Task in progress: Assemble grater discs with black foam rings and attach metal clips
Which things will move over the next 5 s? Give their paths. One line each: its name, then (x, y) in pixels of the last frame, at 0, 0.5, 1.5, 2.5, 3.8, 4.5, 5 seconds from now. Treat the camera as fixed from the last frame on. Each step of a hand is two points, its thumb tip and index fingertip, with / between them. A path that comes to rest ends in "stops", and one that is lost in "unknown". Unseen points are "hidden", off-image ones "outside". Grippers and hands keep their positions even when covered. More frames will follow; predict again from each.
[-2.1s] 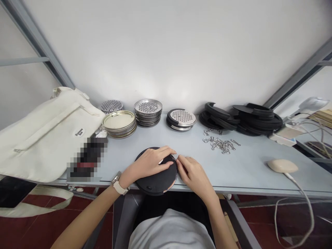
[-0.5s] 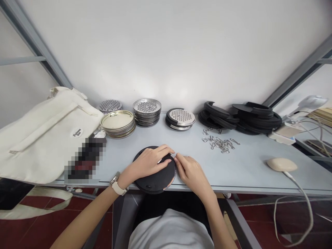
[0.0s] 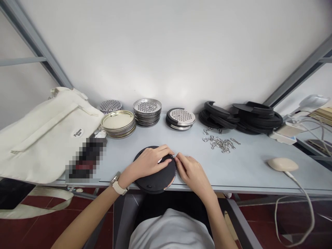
right hand: (177, 160)/(177, 165) (177, 161)/(177, 165) (177, 162)/(179, 169) (178, 162)/(182, 170) (178, 162)/(179, 168) stops

